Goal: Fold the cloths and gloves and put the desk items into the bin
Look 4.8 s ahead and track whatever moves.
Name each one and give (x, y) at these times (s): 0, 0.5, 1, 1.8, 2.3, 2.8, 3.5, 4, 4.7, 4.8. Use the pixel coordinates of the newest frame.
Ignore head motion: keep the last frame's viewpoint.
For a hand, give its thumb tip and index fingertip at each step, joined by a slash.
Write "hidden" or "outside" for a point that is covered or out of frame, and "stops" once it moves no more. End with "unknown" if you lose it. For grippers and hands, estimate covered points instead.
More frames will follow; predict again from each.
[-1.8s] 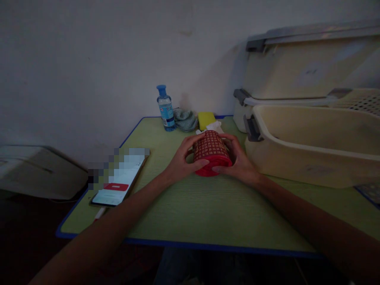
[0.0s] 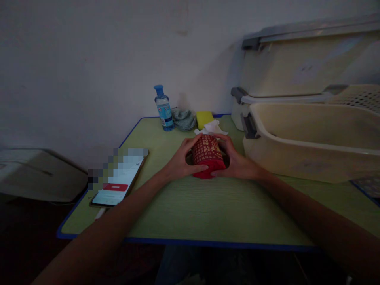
red round tin with gold lettering: (208, 157) (208, 156) (208, 156) (209, 157) (208, 158) (208, 158) (197, 143) (198, 143) (210, 149) (210, 149)
left hand: (209, 168)/(204, 133) (212, 175)/(204, 137) (212, 176)/(204, 138) (213, 173)/(203, 136) (213, 173)/(204, 137) (214, 174)/(204, 135) (205, 157)/(185, 124) (207, 162)/(187, 125) (212, 174)/(215, 146) (213, 174)/(212, 141)
right hand: (213, 175)/(212, 135) (211, 169)/(211, 137) (212, 165)/(211, 138) (217, 162)/(208, 139) (211, 168)/(208, 139) (210, 170)/(209, 139) (209, 170)/(208, 138) (216, 163)/(206, 155) unknown

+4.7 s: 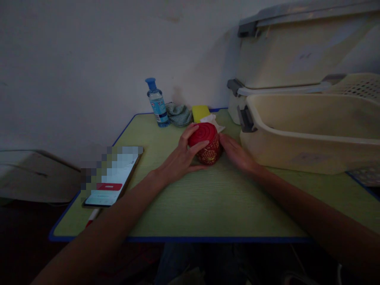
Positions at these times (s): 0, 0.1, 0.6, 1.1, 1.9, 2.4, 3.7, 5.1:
red round tin with gold lettering: (205, 144) (206, 144) (209, 145) (209, 146) (208, 145) (205, 143) (201, 142) (312, 81)
left hand: (208, 170)/(211, 140) (210, 170)/(207, 135) (203, 146)/(201, 124) (208, 155)/(200, 126) (208, 156)/(204, 132) (208, 160)/(199, 132) (209, 159)/(194, 125) (339, 104)/(272, 55)

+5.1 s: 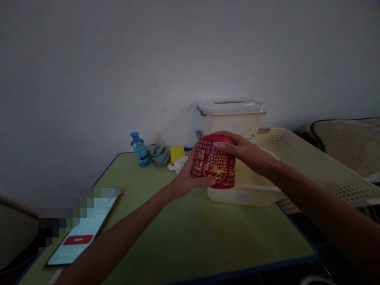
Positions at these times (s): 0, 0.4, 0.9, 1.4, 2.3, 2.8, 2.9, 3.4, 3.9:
red round tin with gold lettering: (214, 162) (236, 159) (252, 153) (250, 159) (249, 174) stops
cream plastic storage bin: (246, 186) (246, 186) (250, 179) (251, 177) (251, 174) (251, 173) (250, 173) (250, 174) (250, 180)
left hand: (216, 182)/(203, 138) (238, 179)/(226, 139) (224, 178)/(228, 175) (225, 176)/(224, 180) (227, 175)/(225, 181) (224, 177)/(223, 182) stops
right hand: (209, 143)/(208, 140) (232, 145)/(221, 142) (248, 142)/(243, 142) (245, 155)/(245, 147) (249, 183)/(243, 169) (250, 187)/(239, 170) (250, 188)/(238, 170) (246, 187)/(237, 170) (249, 187)/(234, 164)

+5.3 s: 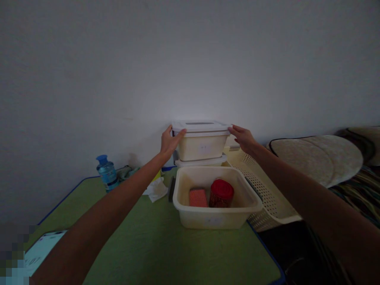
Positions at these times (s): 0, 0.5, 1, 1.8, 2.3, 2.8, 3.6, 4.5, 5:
white lid with gray handle: (201, 125) (213, 119) (219, 163) (215, 180) (213, 184) (213, 185) (212, 187) (190, 203) (191, 202)
cream plastic storage bin: (214, 202) (214, 202) (214, 202) (214, 202) (214, 202) (214, 202) (210, 224) (187, 258) (190, 249)
left hand: (185, 129)/(181, 127) (187, 137)/(172, 118) (186, 193)/(171, 163) (188, 205)/(175, 178) (187, 206)/(174, 180) (187, 211)/(173, 184) (184, 210)/(172, 187) (135, 236)/(138, 200) (162, 206)/(162, 185)
right hand: (227, 127)/(227, 126) (253, 137)/(257, 122) (263, 191)/(271, 171) (252, 205)/(260, 190) (251, 205)/(258, 191) (251, 207)/(258, 194) (253, 213)/(257, 200) (246, 204)/(240, 194) (213, 198)/(208, 181)

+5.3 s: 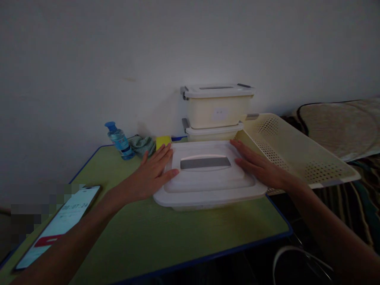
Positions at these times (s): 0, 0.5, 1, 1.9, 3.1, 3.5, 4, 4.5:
white lid with gray handle: (206, 168) (206, 166) (205, 166) (205, 167) (205, 167) (213, 160) (222, 151) (221, 150)
cream plastic storage bin: (206, 206) (206, 206) (206, 206) (207, 206) (207, 205) (214, 194) (223, 183) (224, 183)
left hand: (177, 169)/(174, 150) (170, 165)/(161, 148) (169, 165)/(158, 143) (171, 166)/(156, 143) (170, 164)/(159, 143) (176, 159)/(170, 142) (188, 152)/(183, 137) (203, 123)/(186, 110)
right hand: (236, 160)/(229, 142) (239, 160)/(246, 133) (240, 160)/(248, 137) (242, 159)/(244, 148) (245, 160)/(235, 150) (248, 153)/(239, 145) (252, 145)/(244, 139) (236, 117)/(237, 114)

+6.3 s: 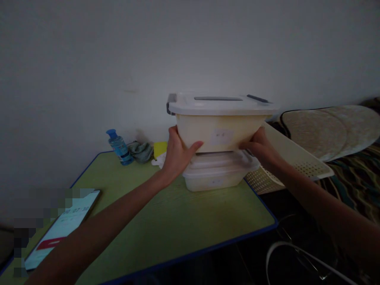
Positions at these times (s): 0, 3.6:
white lid with gray handle: (217, 162) (218, 107)
cream plastic storage bin: (215, 181) (216, 126)
cream lidded storage box with label: (220, 123) (221, 76)
left hand: (201, 141)/(182, 130) (197, 100)/(191, 96)
right hand: (240, 145)/(245, 130) (245, 100)/(247, 99)

